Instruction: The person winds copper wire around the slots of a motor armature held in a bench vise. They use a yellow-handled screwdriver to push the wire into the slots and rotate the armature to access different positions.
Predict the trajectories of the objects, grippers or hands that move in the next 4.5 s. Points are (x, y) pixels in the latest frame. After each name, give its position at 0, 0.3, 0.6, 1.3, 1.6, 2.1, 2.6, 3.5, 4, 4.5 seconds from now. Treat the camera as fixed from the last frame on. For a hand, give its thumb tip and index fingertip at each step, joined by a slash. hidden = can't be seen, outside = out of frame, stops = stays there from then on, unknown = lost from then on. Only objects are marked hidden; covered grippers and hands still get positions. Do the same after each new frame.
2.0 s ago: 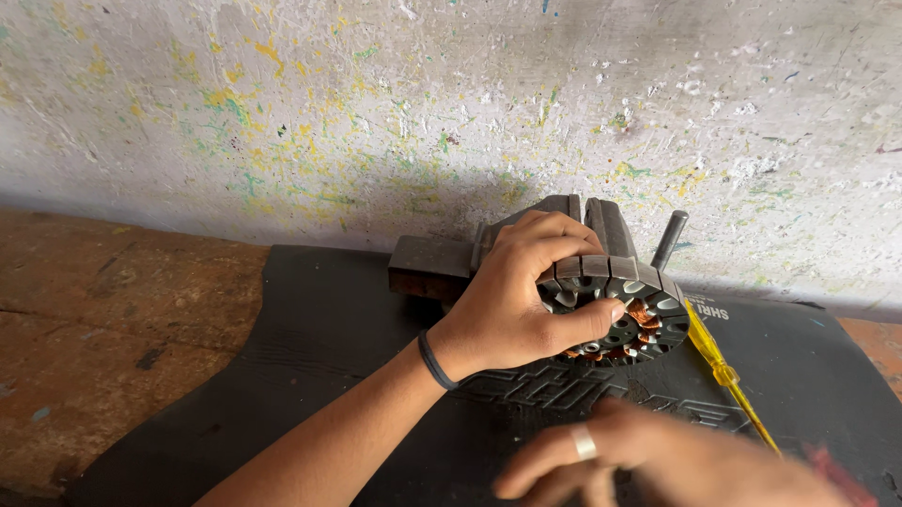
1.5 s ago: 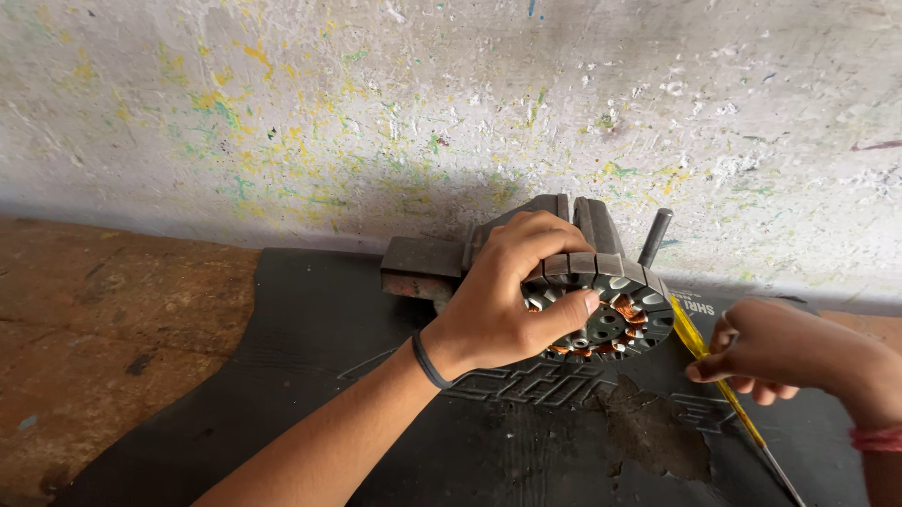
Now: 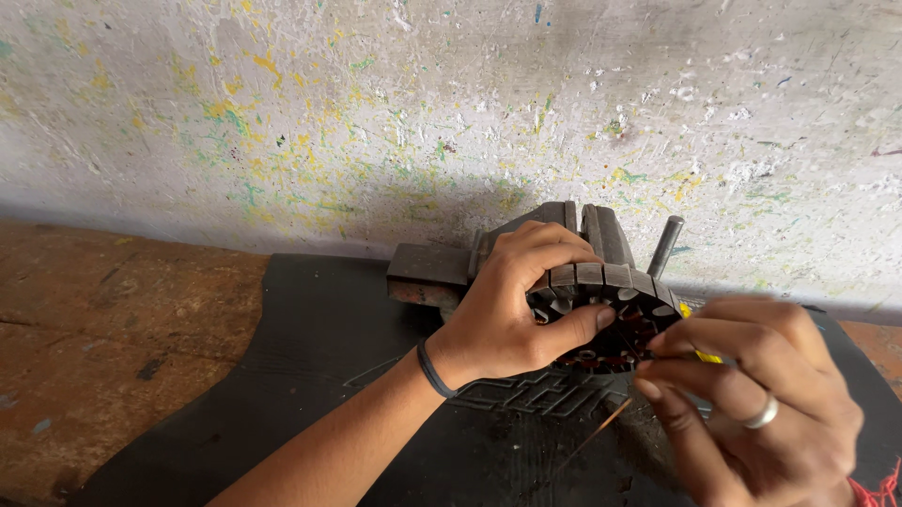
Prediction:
thin copper wire strand: (617, 411) (698, 452) (688, 391) (685, 394) (677, 394) (651, 414) (651, 421) (662, 413) (653, 416) (650, 406)
left hand: (603, 320)/(597, 276) (606, 326)/(597, 276) (611, 320)/(604, 272) (655, 411)/(614, 360) (647, 363)/(619, 349) (630, 325)/(597, 340) (631, 321)/(597, 342) (616, 342)/(632, 271) (607, 333)/(622, 268) (602, 323)/(626, 259)
right hand: (651, 374)/(655, 365) (686, 328)/(707, 326) (699, 294)/(713, 292) (674, 290)/(692, 285) (676, 290)/(695, 281) (675, 297)/(698, 285) (644, 302)/(666, 270) (619, 342)/(626, 271) (635, 334)/(636, 268) (629, 343)/(626, 270)

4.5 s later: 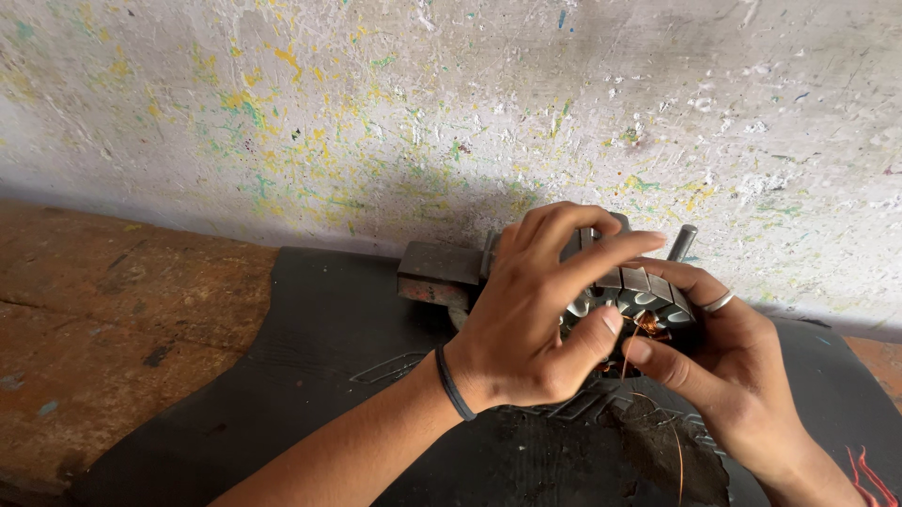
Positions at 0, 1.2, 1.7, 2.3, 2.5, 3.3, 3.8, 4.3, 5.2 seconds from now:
thin copper wire strand: (662, 411) (651, 428) (652, 432) (662, 456) (669, 464) (667, 460) (680, 477) hidden hidden
left hand: (621, 326)/(645, 264) (618, 315)/(585, 324) (622, 316)/(589, 329) (630, 344)/(593, 354) (632, 349)/(597, 358) (633, 339)/(598, 351) (632, 357)/(604, 367) (645, 402)/(617, 410) (677, 426)/(637, 437)
right hand: (640, 349)/(638, 276) (634, 343)/(642, 275) (636, 342)/(653, 271) (641, 365)/(630, 277) (639, 361)/(638, 275) (662, 348)/(631, 285) (662, 337)/(632, 288) (649, 331)/(631, 296) (638, 330)/(634, 303)

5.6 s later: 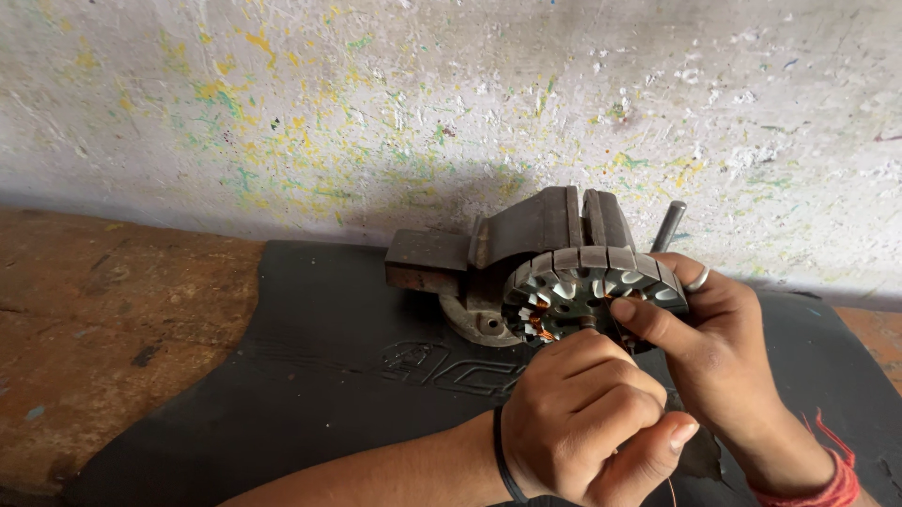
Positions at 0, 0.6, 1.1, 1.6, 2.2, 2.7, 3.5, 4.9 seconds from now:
thin copper wire strand: (668, 476) (656, 402) (647, 346) (664, 312) (651, 298) (631, 298) (627, 297) (610, 301)
left hand: (686, 421)/(646, 427) (704, 501)/(692, 491) (640, 350)/(620, 343) (633, 328)/(624, 313) (623, 315)/(617, 307) (624, 313)/(608, 317) (632, 307)/(602, 321) (608, 314)/(581, 337)
right hand: (627, 311)/(624, 284) (615, 320)/(642, 291) (639, 321)/(653, 300) (696, 301)/(707, 296) (673, 281)/(684, 276) (641, 303)/(657, 250) (628, 324)/(626, 247) (634, 319)/(615, 258)

